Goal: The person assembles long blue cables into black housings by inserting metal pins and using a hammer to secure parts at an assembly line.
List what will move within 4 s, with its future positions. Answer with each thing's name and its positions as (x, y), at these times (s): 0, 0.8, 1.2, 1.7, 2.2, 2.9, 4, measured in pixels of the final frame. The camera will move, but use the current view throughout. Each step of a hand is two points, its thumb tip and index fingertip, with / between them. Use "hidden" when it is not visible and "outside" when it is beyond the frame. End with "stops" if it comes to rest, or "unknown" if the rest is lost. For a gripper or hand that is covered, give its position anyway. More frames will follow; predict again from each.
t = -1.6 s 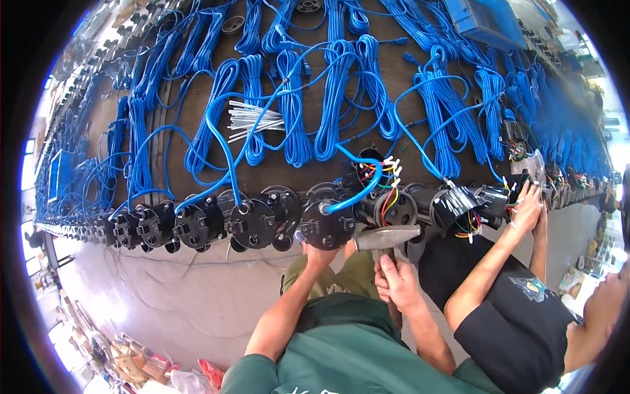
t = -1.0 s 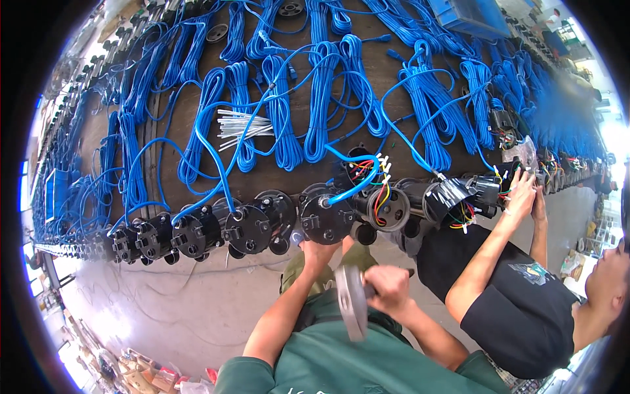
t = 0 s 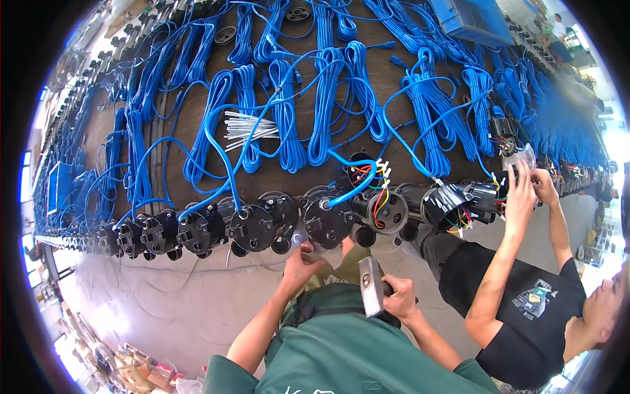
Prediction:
steel hammer with dark handle: (375, 288) (422, 258) (387, 288) (357, 244) (459, 148) (405, 97) (427, 127)
black housing cap with blue cable and colored wires: (361, 172) (361, 172) (361, 172) (361, 172) (361, 172) (333, 178) (420, 181)
left hand: (326, 264)/(311, 251) (339, 255)/(296, 221) (351, 231)/(311, 195) (347, 229)/(312, 194) (341, 229)/(295, 203) (328, 170)/(325, 172) (419, 212)/(399, 205)
right hand: (377, 289)/(383, 286) (399, 277)/(401, 272) (378, 299)/(369, 296) (356, 273)/(358, 275) (459, 143)/(439, 151) (388, 125)/(394, 120) (400, 145)/(394, 155)

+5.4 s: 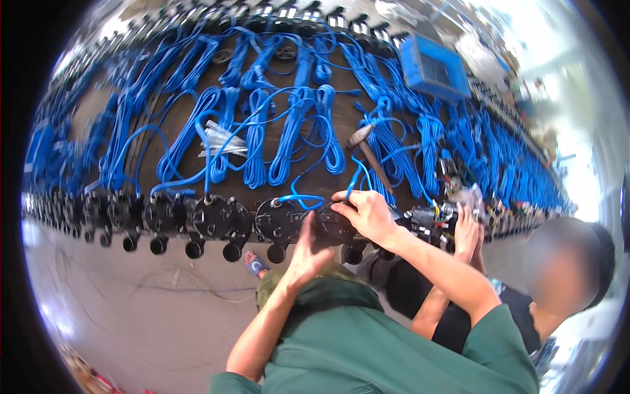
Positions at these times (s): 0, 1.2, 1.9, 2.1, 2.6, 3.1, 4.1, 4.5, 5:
steel hammer with dark handle: (368, 151) (368, 151) (368, 151) (357, 117) (431, 109) (364, 287) (372, 283) (361, 277) (349, 284)
left hand: (334, 252)/(316, 211) (326, 230)/(323, 206) (333, 237)/(329, 208) (332, 238)/(328, 211) (327, 235)/(324, 211) (330, 233)/(328, 207) (340, 249)/(326, 202) (335, 250)/(319, 204) (337, 256)/(310, 210)
right hand: (335, 208)/(338, 200) (367, 159)/(369, 162) (384, 100)/(390, 103) (351, 115)/(357, 111) (435, 142)/(448, 149) (364, 290)/(372, 290) (378, 280)/(382, 287) (366, 274)/(369, 276) (357, 277)/(361, 283)

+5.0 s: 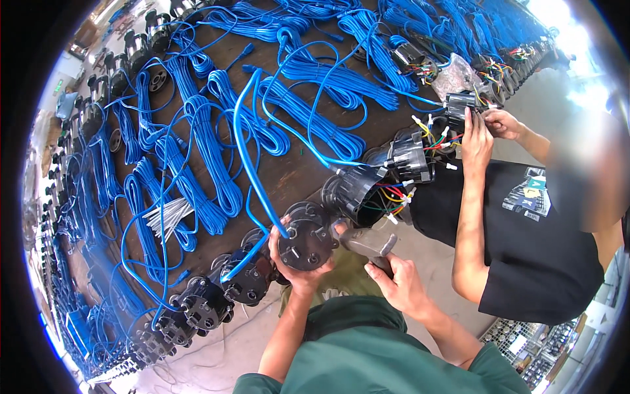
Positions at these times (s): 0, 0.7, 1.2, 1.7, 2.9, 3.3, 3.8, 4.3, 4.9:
steel hammer with dark handle: (373, 253) (379, 249) (371, 243) (418, 221) (395, 248) (389, 249) (391, 287) (384, 248) (397, 250)
black housing cap with blue cable and colored wires: (305, 244) (305, 243) (314, 232) (322, 227) (311, 234) (313, 237) (318, 230) (313, 231) (315, 226)
left hand: (334, 255)/(273, 230) (335, 254)/(279, 228) (332, 242)/(286, 220) (339, 239)/(290, 216) (332, 251)/(278, 236) (338, 240)/(333, 245) (342, 245)/(332, 236) (336, 238)/(328, 235) (341, 238)/(316, 226)
right hand: (368, 267)/(377, 265) (376, 268)/(383, 263) (366, 277)/(370, 257) (394, 261)/(395, 264) (387, 275)/(389, 256) (382, 266)/(396, 275) (385, 279)/(391, 273) (380, 262)/(390, 262) (387, 267)/(393, 270)

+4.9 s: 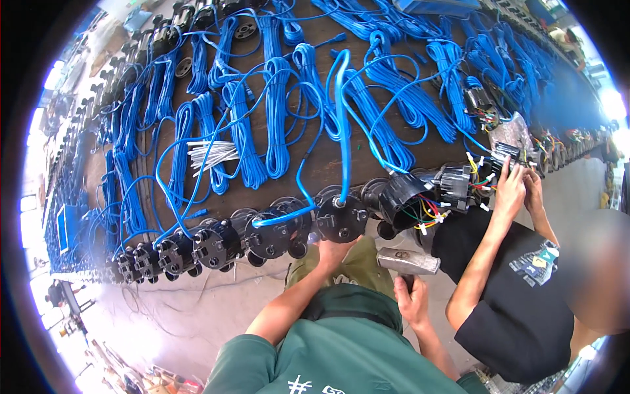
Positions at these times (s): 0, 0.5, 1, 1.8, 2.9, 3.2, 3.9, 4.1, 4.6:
steel hammer with dark handle: (408, 267) (399, 270) (399, 266) (389, 287) (390, 302) (389, 283) (392, 263) (407, 259) (406, 253)
left hand: (360, 239)/(341, 219) (360, 236)/(346, 222) (346, 260)/(332, 249) (355, 233)/(347, 228) (359, 237)/(347, 223) (359, 241)/(347, 226) (359, 237)/(340, 222) (358, 238)/(341, 223) (355, 241)/(344, 245)
right hand: (394, 278)/(397, 283) (388, 274)/(396, 274) (392, 270)/(401, 270) (386, 277)/(392, 276) (382, 283)/(389, 280) (385, 280)/(392, 276) (385, 273)/(394, 272) (394, 272)/(393, 268) (395, 273)/(402, 277)

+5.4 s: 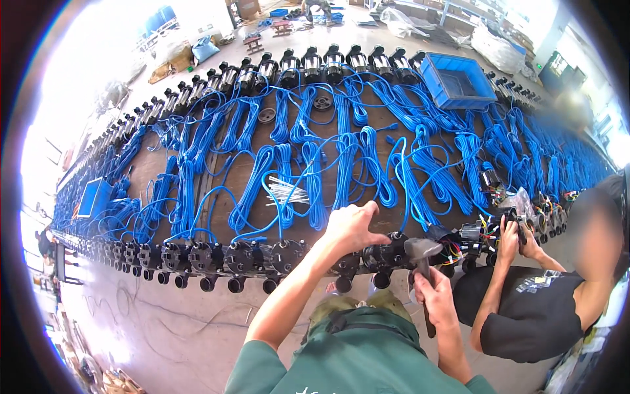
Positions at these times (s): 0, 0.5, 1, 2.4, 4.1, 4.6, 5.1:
steel hammer with dark handle: (424, 266) (439, 169) (409, 185) (410, 179) stops
bunch of long metal pins: (286, 192) (286, 192) (294, 196) (290, 293) (309, 302) (290, 301) (291, 310)
long metal pin: hidden hidden hidden hidden (371, 257) (352, 275) (334, 272)
left hand: (382, 234)/(372, 214) (245, 138)/(246, 138) (279, 207)/(290, 182) (304, 300)/(316, 302) (321, 309)/(330, 305) (302, 309)/(312, 301) (307, 322)/(312, 300)
right hand: (416, 276)/(414, 276) (427, 166)/(426, 170) (402, 171)/(411, 181) (303, 295)/(300, 276) (374, 256)/(375, 252) (360, 269)/(361, 263) (340, 274)/(338, 271)

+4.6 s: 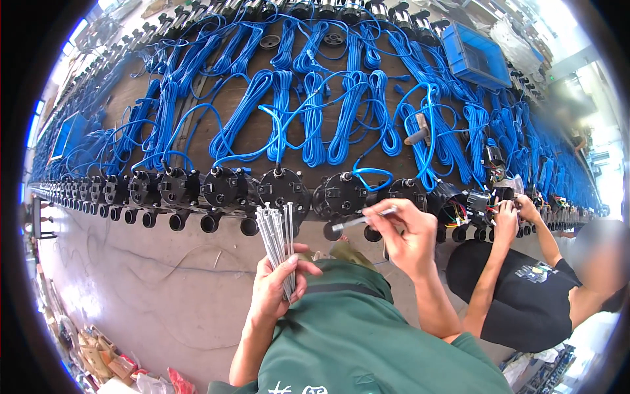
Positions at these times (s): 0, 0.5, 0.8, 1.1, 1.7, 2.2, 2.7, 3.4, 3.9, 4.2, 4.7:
bunch of long metal pins: (280, 246) (280, 258) (281, 259) (298, 263) (301, 257) (299, 248) (276, 254) (264, 246) (273, 239) (273, 238) (292, 234)
long metal pin: (362, 220) (336, 215) hidden hidden hidden hidden hidden hidden hidden hidden hidden
long metal pin: hidden hidden hidden hidden (322, 244) (331, 240) (351, 140) (326, 169) (353, 161) (368, 157) hidden
left hand: (293, 257)/(304, 248) (299, 274)/(304, 247) (301, 276)/(310, 250) (313, 285)/(327, 262) (316, 276)/(330, 255) (315, 259)/(324, 254) (289, 271)/(299, 267) (281, 259)/(291, 247) (291, 250)/(300, 239) (291, 249)/(300, 239) (306, 246)/(316, 228)
right hand: (373, 214)/(375, 207) (343, 218)/(342, 213) (321, 233)/(328, 188) (312, 249)/(303, 216) (315, 242)/(308, 212) (332, 235)/(328, 226) (374, 120)/(375, 116) (346, 169)/(348, 163) (340, 174)/(342, 169) (376, 148)/(373, 142) (375, 172)/(374, 168)

